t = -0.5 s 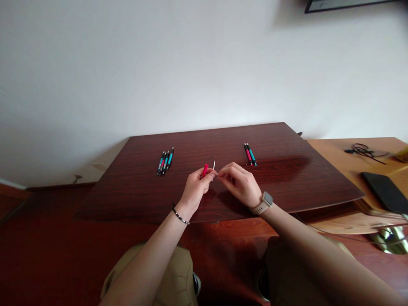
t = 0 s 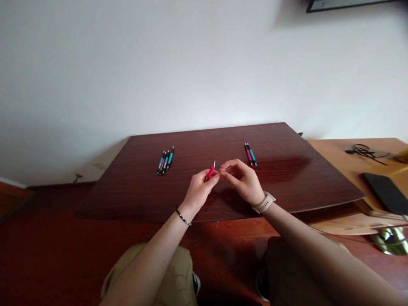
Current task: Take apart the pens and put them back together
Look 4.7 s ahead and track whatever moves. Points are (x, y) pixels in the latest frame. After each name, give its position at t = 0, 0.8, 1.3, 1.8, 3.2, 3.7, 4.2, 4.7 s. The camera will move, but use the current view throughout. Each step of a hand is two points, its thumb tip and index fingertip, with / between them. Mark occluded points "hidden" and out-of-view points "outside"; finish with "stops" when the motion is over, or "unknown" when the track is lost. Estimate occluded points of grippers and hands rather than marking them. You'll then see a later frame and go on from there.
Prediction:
pink pen barrel: (209, 174) (217, 180) (220, 183) (217, 186) (219, 179) (233, 166) (232, 169) (228, 173)
white ink refill: (214, 166) (214, 166) (214, 166) (214, 166) (216, 170) (215, 172) (209, 173) (208, 171)
left hand: (222, 175)/(219, 179) (229, 181)/(222, 191) (228, 188)/(223, 195) (219, 184)/(222, 186) (218, 184)/(220, 180) (213, 182)/(214, 181) (200, 178)/(203, 178) (201, 178)/(203, 179)
right hand: (222, 173)/(223, 171) (223, 177)/(226, 171) (224, 187)/(221, 179) (218, 192)/(215, 188) (221, 182)/(219, 178) (237, 159)/(236, 156) (234, 162)/(233, 159) (228, 169)/(226, 166)

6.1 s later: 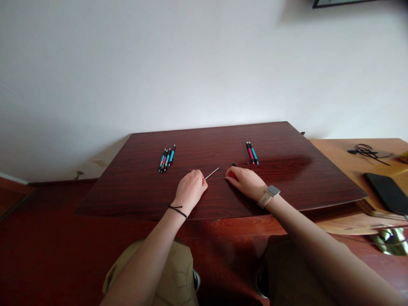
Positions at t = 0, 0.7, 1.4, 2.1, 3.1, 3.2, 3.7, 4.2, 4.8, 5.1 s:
pink pen barrel: hidden (245, 164) (247, 163) (250, 161) (249, 161) (249, 161) (247, 162) (243, 164) (239, 168) (235, 170)
white ink refill: (212, 173) (213, 166) (220, 166) (221, 167) (221, 167) (221, 167) (221, 168) (222, 171) (223, 172) (221, 168)
small metal spring: (224, 178) (229, 166) (231, 165) (232, 163) (231, 163) (231, 163) (229, 165) hidden hidden hidden
left hand: (201, 180)/(202, 182) (206, 177)/(207, 178) (207, 171)/(211, 171) (207, 171)/(212, 172) (208, 171)/(212, 173) (209, 171)/(213, 173) (210, 172)/(215, 174) (215, 177)/(219, 176) (221, 181)/(222, 182) (220, 178)/(221, 179)
right hand: (227, 177)/(228, 179) (233, 164)/(230, 164) unknown

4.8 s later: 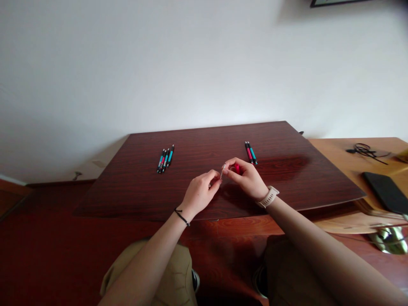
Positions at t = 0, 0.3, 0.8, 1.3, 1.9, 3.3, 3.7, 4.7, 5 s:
pink pen barrel: (238, 168) (234, 170) (227, 174) (222, 178) (225, 177) (225, 177) (224, 177) (226, 177) (230, 171)
white ink refill: (222, 173) (220, 168) (207, 160) (213, 161) (220, 166) (223, 171) (223, 170) (224, 170) (234, 161)
left hand: (220, 181)/(221, 182) (219, 178)/(220, 179) (213, 168)/(212, 168) (219, 170)/(218, 169) (223, 175)/(225, 175) (223, 174)/(224, 177) (224, 175)/(223, 178) (223, 175)/(225, 173) (220, 173)/(220, 167)
right hand: (223, 171)/(224, 170) (222, 172)/(223, 174) (223, 175)/(225, 184) (220, 181)/(223, 188) (221, 181)/(228, 188) (222, 180)/(227, 187) (222, 181)/(227, 187) (223, 181)/(229, 185) (228, 171)/(230, 179)

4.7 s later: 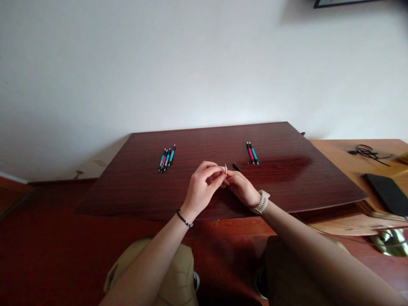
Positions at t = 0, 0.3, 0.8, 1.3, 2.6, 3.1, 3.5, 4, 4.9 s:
pink pen barrel: (227, 177) (232, 171) (229, 171) (222, 171) (218, 172) (223, 168) (217, 166) (222, 171) (224, 173)
white ink refill: (226, 170) (236, 161) (231, 161) (222, 156) (221, 159) (223, 154) (219, 152) (229, 160) (231, 161)
black pen grip section: (237, 167) (237, 167) (237, 167) (237, 167) (231, 167) (240, 163) (249, 148) (253, 145) (248, 147)
left hand: (225, 175)/(226, 173) (221, 173)/(222, 167) (231, 181)/(234, 176) (226, 179)/(228, 176) (225, 180)/(226, 179) (226, 175)/(227, 174) (220, 173)/(221, 172) (222, 178)/(223, 177) (222, 179)/(225, 176)
right hand: (225, 181)/(230, 185) (230, 172)/(231, 179) (227, 171)/(216, 170) (237, 164)/(234, 159) (235, 169)/(232, 166) (236, 163)/(239, 161) (246, 152)/(249, 152) (249, 150)/(252, 148) (245, 151)/(248, 148)

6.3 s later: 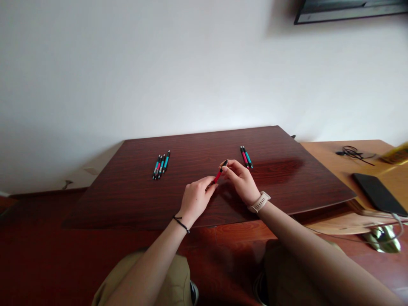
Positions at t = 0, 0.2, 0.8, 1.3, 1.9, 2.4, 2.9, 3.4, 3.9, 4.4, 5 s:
pink pen barrel: (217, 177) (217, 178) (217, 179) (217, 178) (219, 174) (219, 172) (220, 168) stops
black pen grip section: (224, 165) (224, 166) (224, 167) (226, 166) (227, 164) (230, 163) (235, 160) stops
left hand: (216, 186)/(218, 182) (215, 186)/(218, 183) (216, 186)/(219, 183) (218, 185)/(219, 185) (216, 177)/(222, 184) (216, 176)/(218, 178) (206, 172)/(208, 184) (206, 172)/(207, 183) (208, 176)/(207, 180) stops
right hand: (223, 168)/(222, 167) (222, 169)/(221, 169) (221, 171)/(221, 171) (223, 170)/(222, 171) (227, 167)/(223, 167) (227, 166)/(228, 169) (233, 162)/(234, 165) stops

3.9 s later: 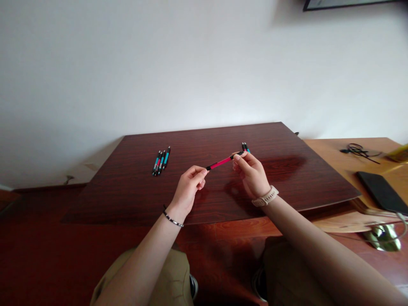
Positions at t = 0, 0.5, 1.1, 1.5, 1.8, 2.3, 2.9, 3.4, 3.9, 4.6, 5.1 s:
pink pen barrel: (220, 163) (221, 163) (220, 163) (221, 162) (220, 162) (221, 164) (212, 168) (202, 166) (205, 166) (206, 167) (212, 169)
black pen grip section: (237, 155) (237, 154) (236, 155) (236, 155) (235, 157) (235, 157) (225, 161) (213, 157) (217, 160) (217, 161) (223, 164)
small silver pen tip: hidden hidden hidden hidden hidden hidden (244, 164) (244, 164) (241, 163) (238, 157) (230, 161)
left hand: (208, 172)/(206, 176) (209, 171)/(210, 175) (207, 170)/(207, 175) (207, 169)/(206, 174) (205, 169)/(205, 174) (210, 171)/(210, 176) (212, 171)/(211, 169) (201, 169)/(199, 168) (203, 169)/(202, 169) (203, 169)/(204, 168) (209, 172)/(209, 170)
right hand: (235, 157)/(236, 160) (236, 157)/(236, 159) (234, 157)/(235, 159) (235, 157)/(237, 160) (235, 157)/(239, 163) (234, 157)/(236, 164) (223, 167)/(223, 164) (246, 155)/(245, 152) (242, 164)/(240, 160) (238, 160)/(238, 160) (231, 162)/(232, 162)

